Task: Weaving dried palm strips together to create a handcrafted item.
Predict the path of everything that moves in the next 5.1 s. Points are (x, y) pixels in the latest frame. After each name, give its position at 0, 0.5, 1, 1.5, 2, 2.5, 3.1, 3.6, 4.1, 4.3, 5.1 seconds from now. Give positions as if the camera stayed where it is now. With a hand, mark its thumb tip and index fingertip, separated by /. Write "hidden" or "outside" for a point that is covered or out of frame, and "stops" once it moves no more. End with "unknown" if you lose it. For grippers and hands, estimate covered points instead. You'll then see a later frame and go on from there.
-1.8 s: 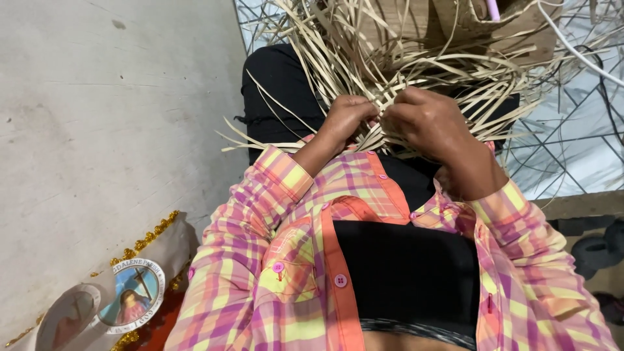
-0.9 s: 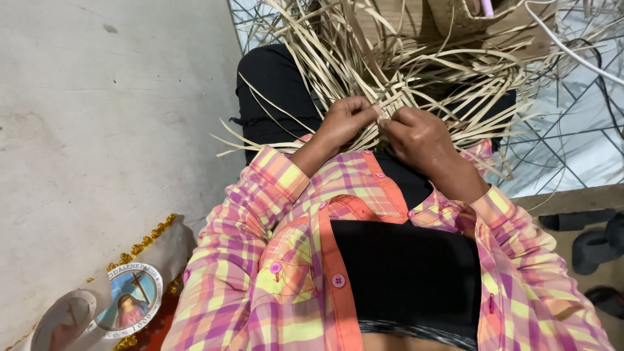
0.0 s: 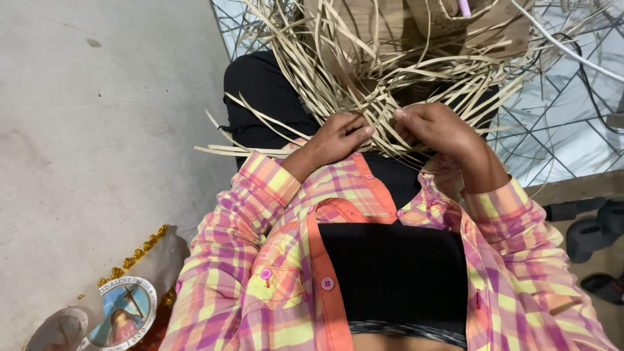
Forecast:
left hand: (370, 131)/(366, 138) (374, 128)/(370, 132) (370, 121)/(369, 122) (378, 124)/(369, 132) (380, 129)/(372, 145) (374, 135)/(370, 143) (376, 128)/(373, 139) (380, 121)/(371, 138) (377, 119)/(365, 133) (376, 118)/(365, 133) (356, 124)/(367, 119)
right hand: (397, 114)/(399, 133) (389, 128)/(402, 136) (495, 101)/(494, 88) (415, 139)/(400, 132) (376, 98)/(373, 92) (379, 103)/(371, 100) (414, 128)/(409, 122) (386, 138)/(391, 146) (378, 136)/(380, 143) (377, 135)/(382, 143) (383, 133)/(390, 140)

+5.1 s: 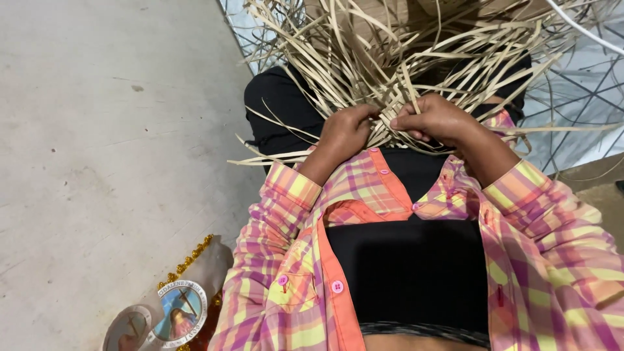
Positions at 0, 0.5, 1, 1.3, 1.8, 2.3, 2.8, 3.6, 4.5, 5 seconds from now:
left hand: (366, 122)/(377, 115) (379, 115)/(376, 113) (377, 114)/(374, 113) (377, 114)/(378, 112) (379, 113)/(381, 108) (385, 113)/(385, 107) (383, 116)/(385, 111) (379, 120)/(381, 119) (378, 107)/(382, 108) (386, 117)/(389, 107)
right hand: (395, 126)/(403, 131) (379, 109)/(382, 113) (402, 100)/(404, 98) (391, 140)/(394, 140) (454, 150)/(454, 154) (416, 120)/(411, 111) (395, 130)/(397, 123) (373, 94)/(376, 95) (396, 122)/(407, 114) (367, 102)/(372, 97)

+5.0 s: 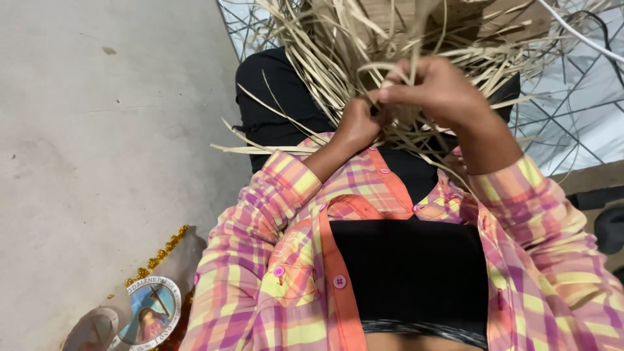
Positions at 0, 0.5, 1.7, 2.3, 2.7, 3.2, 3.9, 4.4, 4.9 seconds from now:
left hand: (391, 115)/(394, 106) (385, 114)/(387, 115) (389, 102)/(390, 97) (388, 110)/(387, 101) (385, 107)/(383, 107) (394, 97)/(386, 105) (394, 104)/(392, 105) (394, 107)/(394, 104) (396, 109)/(397, 101)
right hand: (383, 97)/(388, 92) (395, 96)/(394, 85) (404, 109)/(417, 106) (397, 96)/(398, 89) (384, 85)/(387, 79) (398, 134)/(407, 122) (416, 118)/(429, 110) (404, 116)/(408, 107) (395, 87)/(396, 94)

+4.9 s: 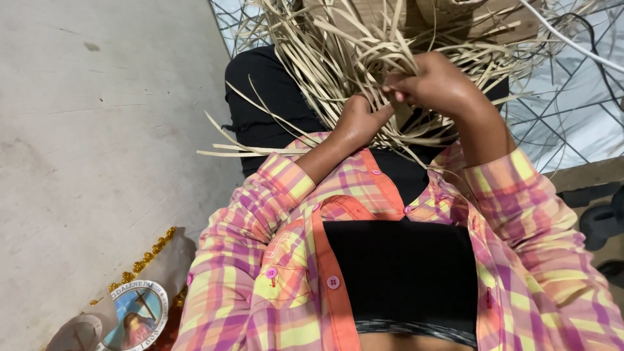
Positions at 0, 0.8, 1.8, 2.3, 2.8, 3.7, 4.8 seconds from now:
woven palm piece with loose strips: (394, 102) (391, 102) (393, 99) (396, 93) (399, 93) (380, 92) (379, 94)
left hand: (390, 109)/(391, 101) (390, 110)/(385, 113) (383, 108)/(386, 108) (389, 90)/(383, 104) (387, 84)/(392, 86) (242, 67)/(269, 85) (356, 118)/(332, 123)
right hand: (389, 86)/(390, 93) (372, 75)/(371, 79) (404, 74)/(405, 78) (426, 103)/(421, 77) (540, 266)/(528, 282) (375, 149)/(399, 138) (364, 145)/(381, 132)

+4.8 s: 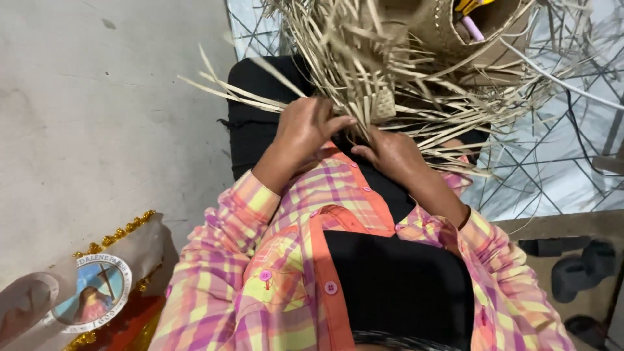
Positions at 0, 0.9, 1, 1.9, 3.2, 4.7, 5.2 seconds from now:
woven palm piece with loose strips: (375, 105) (361, 102) (363, 108) (373, 99) (371, 109) (393, 109) (387, 106)
left hand: (354, 122)/(330, 125) (359, 92)/(351, 102) (365, 98)/(358, 99) (364, 152)/(347, 132) (332, 55)/(314, 49) (388, 105)/(388, 103) (386, 106)/(385, 100)
right hand: (355, 151)/(372, 142) (421, 191)/(422, 170) (442, 189)/(441, 159) (412, 64)/(406, 56) (413, 100)/(415, 112) (429, 86)/(431, 78) (399, 97)/(401, 88)

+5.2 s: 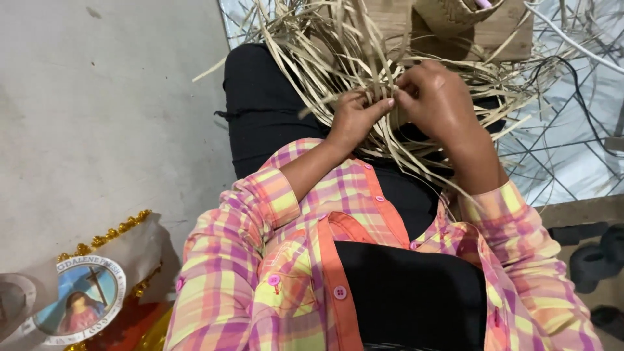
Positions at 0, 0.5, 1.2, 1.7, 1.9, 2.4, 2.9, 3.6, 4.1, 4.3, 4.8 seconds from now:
woven palm piece with loose strips: (390, 103) (394, 99) (406, 94) (400, 95) (399, 98) (403, 100) (398, 105) (404, 107) (397, 119) (397, 124) (398, 129)
left hand: (388, 104)/(388, 97) (397, 95)/(385, 80) (340, 109)/(333, 94) (392, 95)/(390, 84) (383, 80)/(381, 74) (220, 2)/outside (391, 95)/(374, 94) (388, 93)/(368, 87) (386, 117)/(371, 114) (389, 124)/(375, 126) (401, 136)/(385, 126)
right hand: (402, 93)/(404, 85) (398, 89)/(404, 76) (429, 78)/(425, 64) (408, 91)/(407, 83) (404, 97)/(408, 87) (409, 97)/(410, 87) (407, 100)/(407, 95) (411, 129)/(411, 122) (400, 137)/(402, 131) (396, 139)/(407, 138) (404, 149)/(406, 153)

